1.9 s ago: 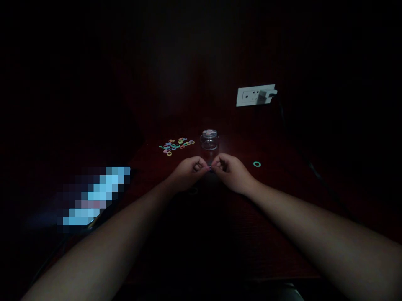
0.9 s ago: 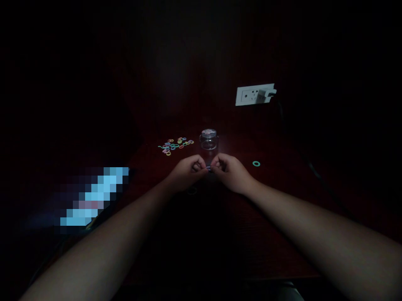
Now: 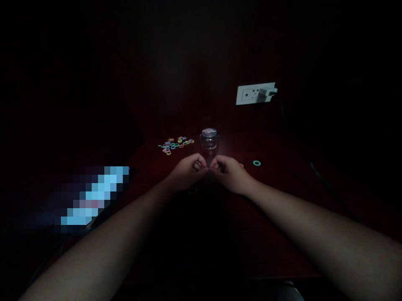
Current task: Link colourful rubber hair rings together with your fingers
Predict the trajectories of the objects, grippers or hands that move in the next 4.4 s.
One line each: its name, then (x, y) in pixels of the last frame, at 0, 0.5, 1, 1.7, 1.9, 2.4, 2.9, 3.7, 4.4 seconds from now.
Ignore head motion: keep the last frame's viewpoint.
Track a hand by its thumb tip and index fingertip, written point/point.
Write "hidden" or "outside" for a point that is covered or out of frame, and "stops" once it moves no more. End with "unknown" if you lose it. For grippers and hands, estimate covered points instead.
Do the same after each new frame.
left hand: (209, 171)/(205, 169) (210, 174)/(208, 169) (211, 174)/(208, 173) (210, 169)/(206, 177) (210, 168)/(205, 178) (210, 169)/(206, 174) (211, 172)/(208, 172) (211, 173)/(208, 174) (212, 176)/(208, 176)

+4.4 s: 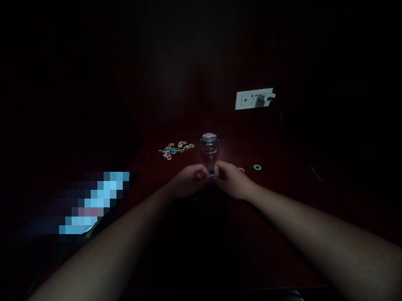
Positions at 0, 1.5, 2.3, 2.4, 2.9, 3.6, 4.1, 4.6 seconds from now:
left hand: (213, 181)/(209, 180) (207, 174)/(204, 175) (210, 176)/(207, 175) (210, 177)/(208, 176) (212, 175)/(209, 175) (213, 178)/(209, 177) stops

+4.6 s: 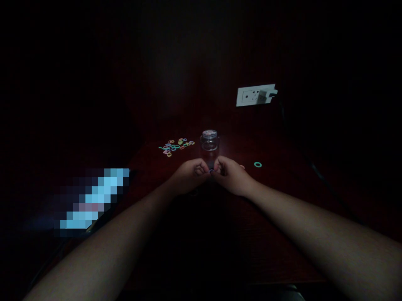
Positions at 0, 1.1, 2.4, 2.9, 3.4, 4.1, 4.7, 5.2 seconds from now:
left hand: (212, 175)/(208, 174) (212, 175)/(206, 172) (209, 170)/(209, 171) (208, 166)/(209, 173) (211, 170)/(210, 173) (211, 170)/(210, 172) (211, 172)/(209, 174) (211, 173)/(209, 174)

